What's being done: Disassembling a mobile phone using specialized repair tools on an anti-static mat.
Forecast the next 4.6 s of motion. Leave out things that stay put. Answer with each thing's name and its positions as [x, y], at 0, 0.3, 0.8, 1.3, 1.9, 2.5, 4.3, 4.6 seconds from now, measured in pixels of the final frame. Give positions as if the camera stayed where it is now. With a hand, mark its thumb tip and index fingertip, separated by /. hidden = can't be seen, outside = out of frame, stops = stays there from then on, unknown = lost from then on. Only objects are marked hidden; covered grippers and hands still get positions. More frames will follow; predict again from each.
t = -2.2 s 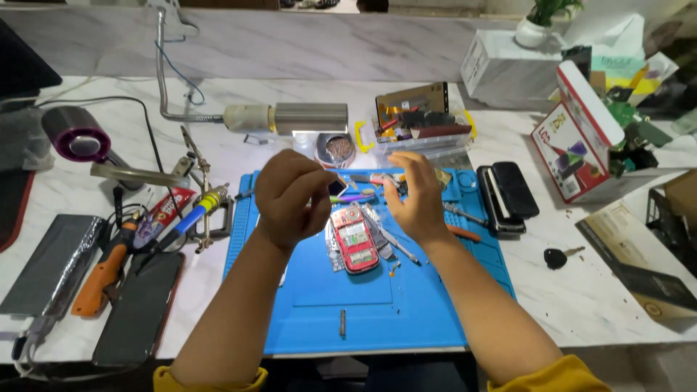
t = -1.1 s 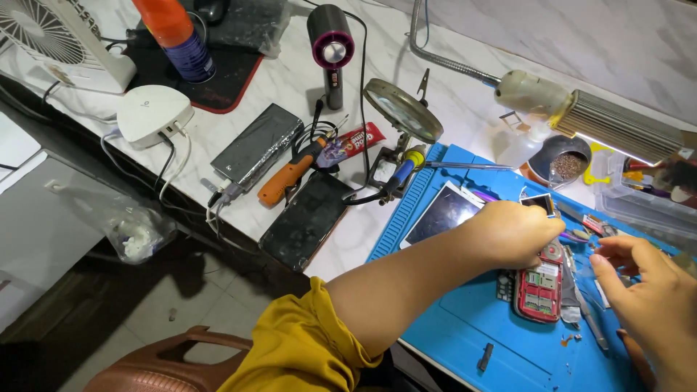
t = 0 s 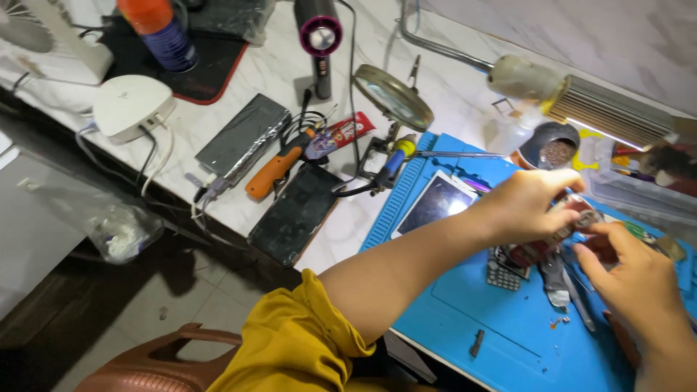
red feature phone: [550, 234] [545, 223] [547, 222] [552, 199] [543, 275] [542, 284] stops
grey charging cable: hidden hidden hidden hidden hidden hidden [305, 307] [505, 355]
left hand: [577, 215]/[580, 195] [573, 195]/[576, 186] [573, 192]/[571, 182] [566, 162]/[560, 162] [540, 243]/[551, 247] [281, 318]/[272, 327] [278, 324]/[291, 336] [473, 321]/[501, 300]
right hand: [581, 250]/[586, 231] [567, 259]/[575, 241] [572, 260]/[569, 245] [632, 236]/[617, 229] [636, 240]/[617, 233] [608, 238]/[600, 226] [586, 250]/[592, 230] [563, 237]/[573, 223]

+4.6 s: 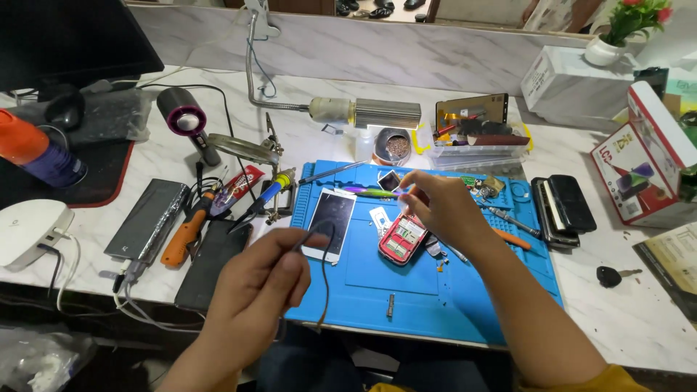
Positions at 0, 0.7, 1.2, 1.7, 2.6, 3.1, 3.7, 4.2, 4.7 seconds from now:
black smartphone in a reddish case: [211, 261] [211, 261] [211, 261] [232, 248] [335, 159] [343, 162] [347, 169] [276, 256] [267, 258]
grey charging cable: [325, 272] [401, 273] [380, 250] [379, 259] [395, 303] [394, 306] [374, 298] [265, 370] [264, 371]
left hand: [292, 257]/[318, 243] [362, 329]/[389, 330] [279, 322]/[310, 314] [251, 273]/[205, 220] [345, 149]/[313, 143] [365, 148]/[306, 143] [394, 190]/[311, 126] [284, 293]/[264, 226] [273, 288]/[248, 234]
right hand: [402, 202]/[404, 190] [458, 187]/[389, 193] [485, 150]/[485, 155] [458, 173]/[452, 154] [408, 218]/[408, 212] [403, 214]/[402, 210] [393, 232]/[395, 214] [430, 182]/[440, 159] [427, 180]/[436, 159]

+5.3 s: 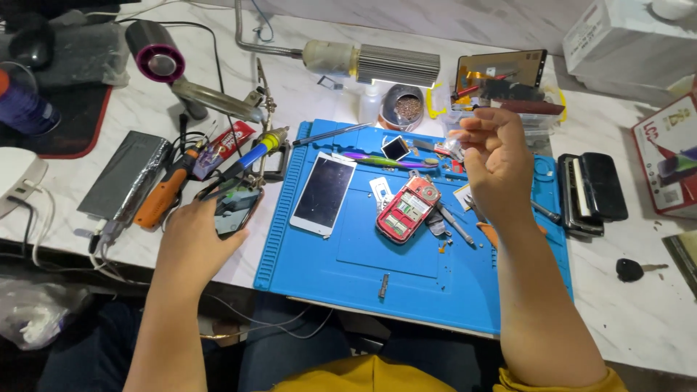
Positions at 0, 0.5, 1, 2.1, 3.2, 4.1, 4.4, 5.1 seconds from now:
red feature phone: [407, 209] [407, 209] [407, 209] [420, 208] [383, 149] [397, 176] [392, 161] [401, 157]
black smartphone in a reddish case: [232, 211] [210, 225] stops
grey charging cable: [245, 321] [167, 299] stops
silver precision screwdriver: [456, 225] [456, 225] [456, 225] [456, 225] [452, 188] [443, 187] [446, 191] [445, 158]
grey utility knife: [436, 223] [436, 223] [436, 223] [436, 223] [436, 223] [436, 197] [422, 196] [419, 171]
left hand: [245, 230]/[216, 195] [318, 324]/[302, 323] [277, 348]/[293, 332] [352, 212]/[372, 209] [355, 119]/[408, 125] [410, 160]/[420, 161] [410, 165]/[410, 141] [417, 181]/[423, 148]
right hand: [471, 151]/[476, 114] [497, 133]/[523, 113] [476, 149]/[470, 143] [435, 198]/[434, 167] [471, 193]/[472, 211] [455, 190]/[454, 203] [455, 197]/[446, 194] [452, 170]/[444, 159]

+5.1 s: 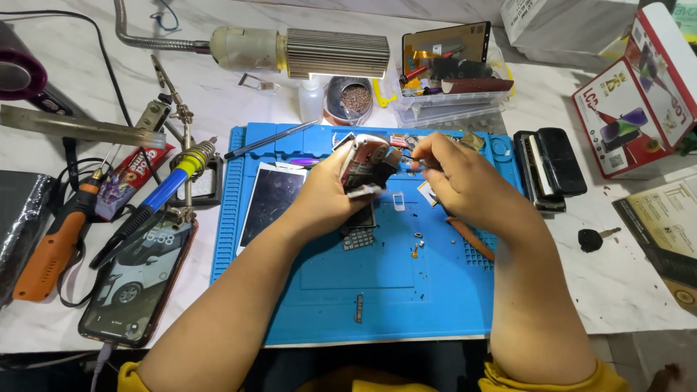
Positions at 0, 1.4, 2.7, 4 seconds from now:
red feature phone: [362, 163] [374, 202] [323, 146] [352, 178]
silver precision screwdriver: [414, 162] hidden hidden [392, 186]
grey utility knife: [381, 171] [379, 206] stops
orange-handled cutting pliers: [468, 235] [495, 198] [486, 188] [486, 188]
left hand: [384, 191]/[385, 152] [388, 210]/[393, 180] [339, 146]/[348, 142] [336, 145]/[377, 149]
right hand: [421, 173]/[411, 161] [487, 174]/[495, 155] [436, 110]/[445, 106] [392, 194]/[380, 175]

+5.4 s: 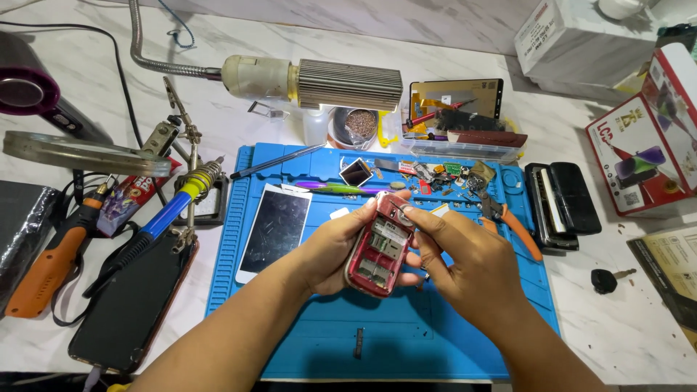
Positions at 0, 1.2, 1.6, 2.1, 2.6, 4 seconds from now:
red feature phone: [383, 245] [362, 225] [358, 223] [351, 215] [352, 218] [363, 228]
silver precision screwdriver: [419, 226] [398, 265] [378, 277] [374, 272] [367, 266] [382, 279]
left hand: [376, 198]/[413, 200] [358, 184]/[390, 173] [351, 181]/[376, 171] [345, 184]/[364, 166] [346, 183]/[362, 173] [353, 186]/[395, 183]
right hand: [422, 236]/[409, 211] [403, 276]/[389, 255] [389, 281]/[371, 267] [377, 273]/[363, 284] [381, 265]/[371, 264] [381, 287]/[369, 273]

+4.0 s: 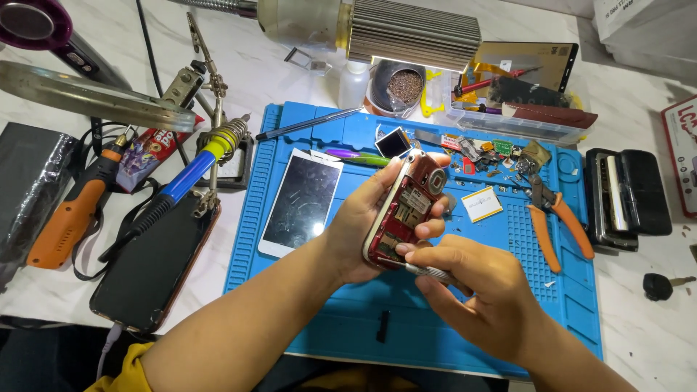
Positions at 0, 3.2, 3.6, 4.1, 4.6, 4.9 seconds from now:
red feature phone: [406, 210] [407, 255] [406, 223] [366, 155] [358, 152] [371, 151]
silver precision screwdriver: [430, 272] [457, 206] [457, 206] [457, 206] [457, 206] [445, 194]
maroon sandpaper sheet: [550, 115] [550, 115] [550, 115] [550, 115] [559, 118] [568, 120]
left hand: [401, 161]/[450, 161] [429, 230]/[396, 252] [424, 239]/[443, 216] [378, 136]/[375, 85] [366, 134]/[362, 78] [370, 119]/[377, 79]
right hand: [424, 278]/[411, 261] [633, 147]/[620, 140] [654, 151]/[650, 139] [528, 155]/[548, 123] [530, 151]/[542, 126] [464, 203]/[465, 198]

